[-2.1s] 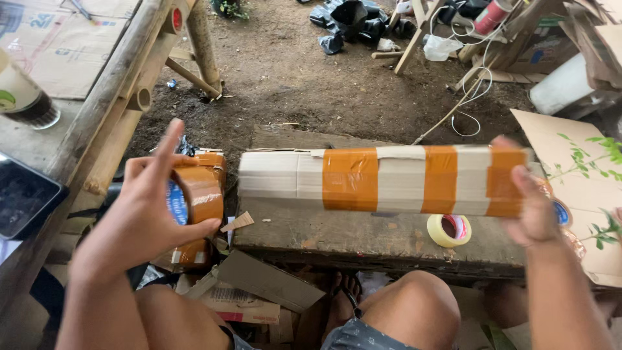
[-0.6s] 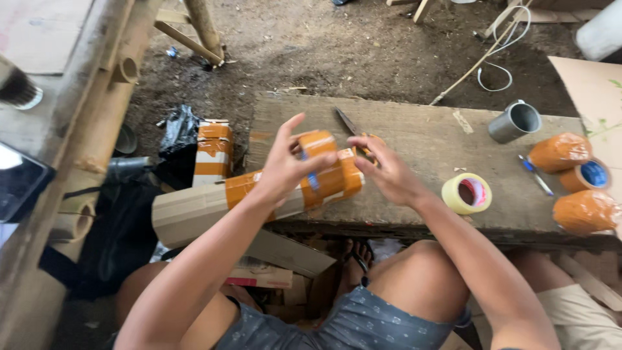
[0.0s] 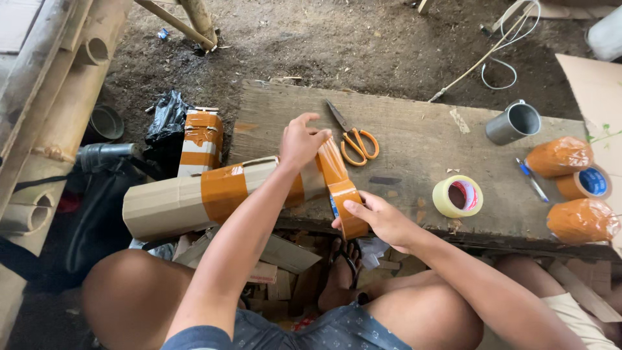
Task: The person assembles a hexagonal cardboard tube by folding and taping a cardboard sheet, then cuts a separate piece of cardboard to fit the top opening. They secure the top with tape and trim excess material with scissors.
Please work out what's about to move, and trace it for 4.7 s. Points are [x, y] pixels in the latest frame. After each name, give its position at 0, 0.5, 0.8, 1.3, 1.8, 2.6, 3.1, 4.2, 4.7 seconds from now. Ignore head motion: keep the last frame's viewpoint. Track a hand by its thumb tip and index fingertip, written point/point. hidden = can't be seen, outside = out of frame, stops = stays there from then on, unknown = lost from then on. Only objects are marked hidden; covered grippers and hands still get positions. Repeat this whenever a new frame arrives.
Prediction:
hexagonal cardboard tube with orange tape bands: [233, 192] [232, 194] [234, 192] [232, 194] [232, 192] [249, 188] [247, 182] [245, 204] [239, 192]
orange tape roll with blue core: [348, 210] [352, 208] [351, 208] [355, 203] [356, 206] [361, 186] [363, 212] [367, 188] [363, 213]
left hand: [330, 132]/[316, 116] [331, 137]/[322, 125] [327, 139]/[316, 110] [329, 186]/[334, 134] [327, 184]/[332, 133] [335, 215]/[330, 148] [327, 201]/[329, 141] [342, 218]/[332, 154] [333, 190]/[319, 153]
right hand: [348, 202]/[338, 205] [353, 198]/[341, 201] [354, 198]/[341, 202] [360, 190]/[347, 195] [361, 193]/[352, 200] [372, 183]/[363, 183] [375, 204]/[362, 203] [379, 197]/[371, 192] [372, 206]/[362, 209]

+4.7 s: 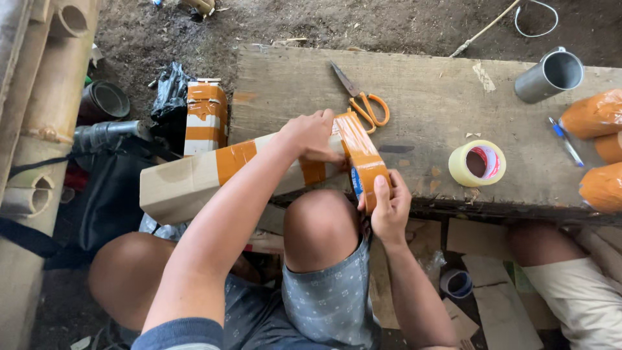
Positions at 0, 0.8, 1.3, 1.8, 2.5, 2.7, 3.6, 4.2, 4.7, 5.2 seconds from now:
hexagonal cardboard tube with orange tape bands: [245, 166] [249, 166] [252, 155] [252, 165] [257, 172] [257, 172] [257, 172] [259, 170] [262, 168] [261, 158]
orange tape roll with blue core: [371, 185] [369, 149] [377, 177] [366, 197] [383, 215] [382, 217] [382, 219] [349, 255] [332, 274] [333, 253]
small dark cutter blade: [396, 149] [396, 149] [396, 149] [396, 149] [396, 149] [396, 149] [392, 166] hidden hidden [394, 156]
left hand: [341, 161]/[326, 122] [342, 165]/[335, 107] [352, 157]/[335, 102] [346, 160]/[375, 134] [389, 232]/[364, 182] [388, 231]/[378, 181] [393, 233]/[383, 183] [357, 257]/[358, 233] [342, 289]/[354, 262] [330, 266]/[354, 207]
right hand: [380, 177]/[370, 180] [377, 158]/[371, 146] [384, 169]/[376, 173] [374, 195]/[371, 182] [400, 204]/[382, 200] [404, 170]/[404, 169] [399, 167]/[393, 157] [360, 177]/[342, 127] [351, 172]/[321, 117] [332, 113]/[286, 85]

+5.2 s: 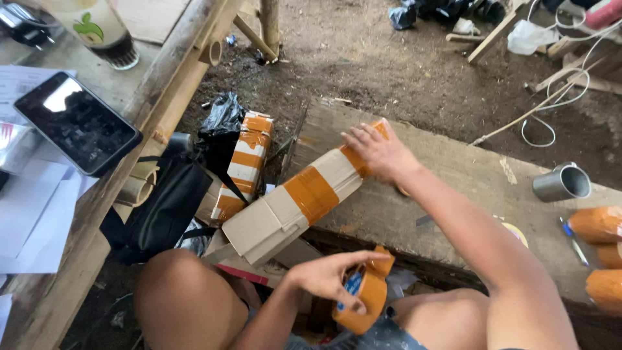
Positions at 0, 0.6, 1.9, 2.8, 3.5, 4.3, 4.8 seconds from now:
hexagonal cardboard tube with orange tape bands: [308, 193] [308, 191] [302, 188] [307, 182] [303, 186] [316, 180] [317, 174]
orange tape roll with blue core: [361, 299] [358, 250] [359, 196] [354, 198] [352, 207] [354, 181] [360, 192]
left hand: [360, 312]/[385, 259] [365, 265]/[337, 188] [314, 141]/[307, 143] [321, 205]/[318, 138] [316, 200]/[315, 138] [327, 217]/[307, 152] [325, 201]/[306, 150]
right hand: [371, 167]/[339, 134] [377, 196]/[370, 202] [356, 188]/[354, 192] [357, 188]/[350, 194] [354, 198]/[350, 204] [359, 176]/[352, 163] [363, 179]/[356, 182]

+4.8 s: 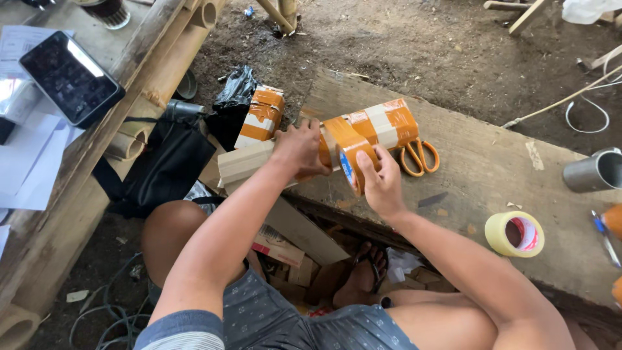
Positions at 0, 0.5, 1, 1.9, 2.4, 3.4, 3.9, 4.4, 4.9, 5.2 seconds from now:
hexagonal cardboard tube with orange tape bands: [321, 148] [320, 148] [320, 168] [322, 147] [320, 143] [323, 158] [322, 144] [322, 145] [316, 151] [316, 152]
orange tape roll with blue core: [359, 166] [357, 181] [368, 176] [358, 162] [360, 181] [361, 165] [359, 162] [353, 191] [346, 223] [346, 224]
left hand: [327, 176]/[312, 124] [330, 172]/[311, 116] [334, 169]/[318, 137] [332, 175]/[315, 124] [332, 172]/[312, 120] [332, 187]/[322, 131] [329, 165]/[321, 123] [334, 165]/[315, 118] [328, 169]/[359, 152] [325, 171]/[359, 165]
right hand: [361, 153]/[356, 157] [361, 170]/[357, 175] [370, 163]/[365, 165] [361, 143]/[355, 151] [364, 163]/[358, 171] [364, 157]/[361, 147] [370, 138]/[357, 152] [361, 172]/[352, 180] [347, 199]/[339, 206] [347, 200]/[338, 205]

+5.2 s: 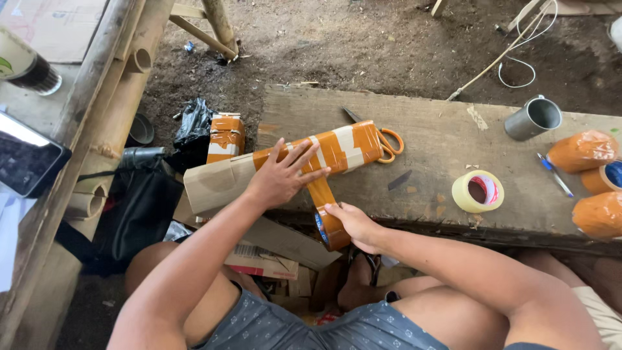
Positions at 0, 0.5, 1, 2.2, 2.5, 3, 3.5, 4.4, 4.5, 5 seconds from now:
orange tape roll with blue core: [332, 227] [332, 228] [332, 228] [337, 229] [338, 230] [330, 264] [305, 239] [401, 192] [406, 186] [394, 200]
small dark cutter blade: [399, 180] [399, 180] [399, 180] [382, 190] [378, 192] [368, 189] stops
left hand: [300, 182]/[330, 169] [320, 206]/[304, 188] [340, 232]/[331, 200] [349, 226]/[342, 204] [352, 227]/[343, 202] [344, 264]/[344, 243] [309, 254]/[313, 208] [248, 223]/[245, 206] [236, 224]/[232, 212] [346, 320]/[360, 294]
right hand: [328, 204]/[321, 212] [334, 202]/[321, 212] [410, 185]/[397, 173] [353, 194]/[346, 191] [376, 190]/[393, 185] [313, 186]/[302, 142] [305, 176]/[298, 125] [397, 201]/[390, 161] [401, 201]/[393, 161] [351, 183]/[340, 123]

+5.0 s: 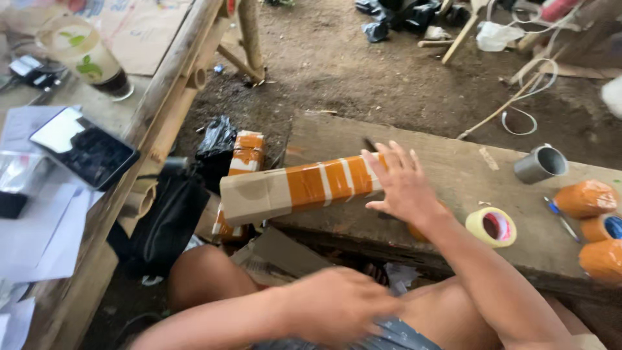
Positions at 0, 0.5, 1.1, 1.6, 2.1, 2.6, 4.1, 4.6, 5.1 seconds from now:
hexagonal cardboard tube with orange tape bands: [307, 186] [323, 163] [368, 189] [370, 196] [367, 191] [386, 102] [356, 193] [337, 132] [344, 131]
left hand: [368, 341]/[383, 315] outside/[405, 317] [335, 209]/[329, 138] [299, 224]/[286, 188] [242, 231]/[225, 230] [309, 150]/[316, 153] [334, 222]/[331, 155] [341, 191]/[314, 146] [450, 298]/[469, 285]
right hand: [369, 207]/[365, 151] [348, 187]/[339, 137] [361, 194]/[373, 145] [362, 195]/[370, 153] [360, 189]/[365, 152] [387, 129]/[372, 118] [343, 201]/[325, 175] [328, 200]/[337, 149] [330, 200]/[339, 155]

